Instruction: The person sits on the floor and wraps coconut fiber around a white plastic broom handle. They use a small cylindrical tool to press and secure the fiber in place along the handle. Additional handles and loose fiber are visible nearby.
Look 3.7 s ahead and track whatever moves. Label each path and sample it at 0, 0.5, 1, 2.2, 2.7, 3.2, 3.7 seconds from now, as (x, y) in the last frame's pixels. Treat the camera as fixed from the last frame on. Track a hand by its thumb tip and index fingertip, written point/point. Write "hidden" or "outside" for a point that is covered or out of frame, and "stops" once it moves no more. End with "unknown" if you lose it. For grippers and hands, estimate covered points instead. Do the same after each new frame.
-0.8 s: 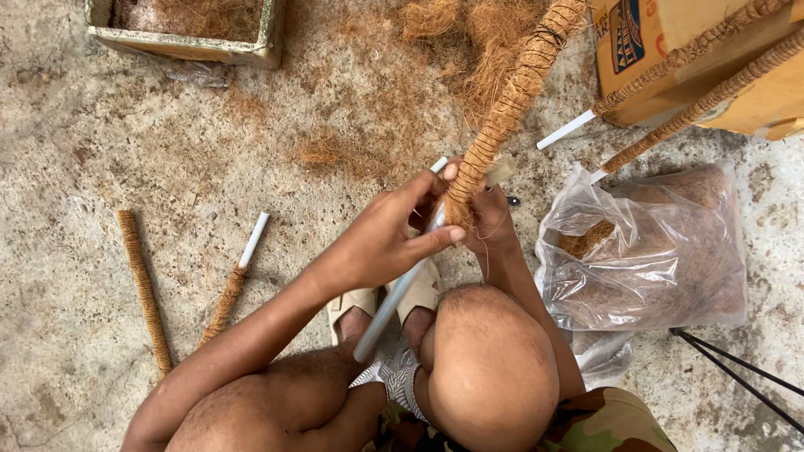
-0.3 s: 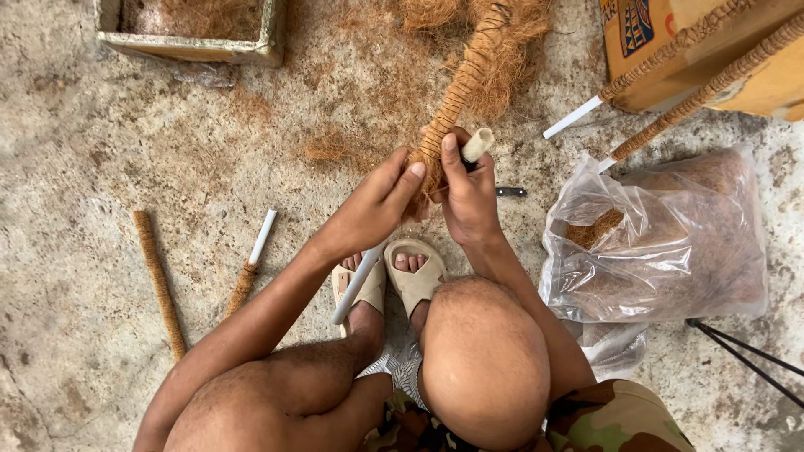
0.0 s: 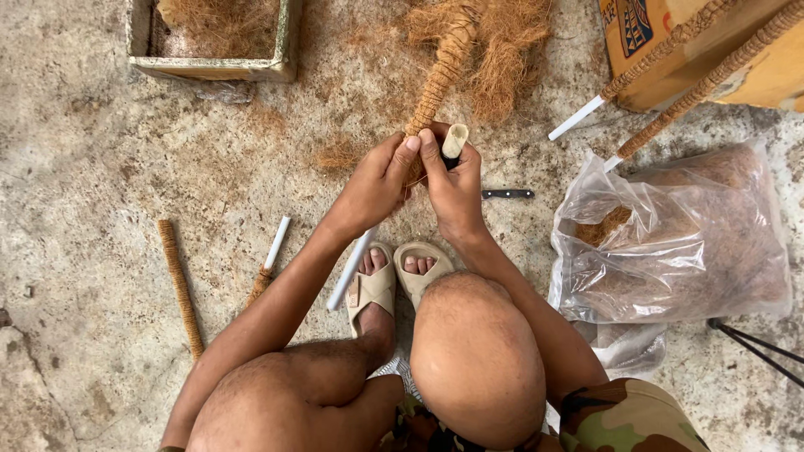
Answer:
white plastic handle wrapped in coconut fiber: (418, 126) (396, 145) (424, 158) (384, 174) (396, 166) (397, 161) (396, 152)
cylindrical spool of black thread: (454, 147) (422, 139) (387, 169) (426, 220) (409, 199) (408, 186) (406, 172)
left hand: (416, 138)/(421, 158) (396, 159)/(382, 167) (385, 183)/(385, 205) (361, 152)/(382, 196) (371, 142)/(391, 209) (377, 139)/(399, 202) (374, 135)/(399, 184)
right hand: (423, 130)/(415, 126) (387, 133)/(395, 138) (381, 197)/(399, 192) (413, 226)/(410, 204) (401, 201)/(402, 160) (394, 186)/(398, 166) (396, 171)/(406, 159)

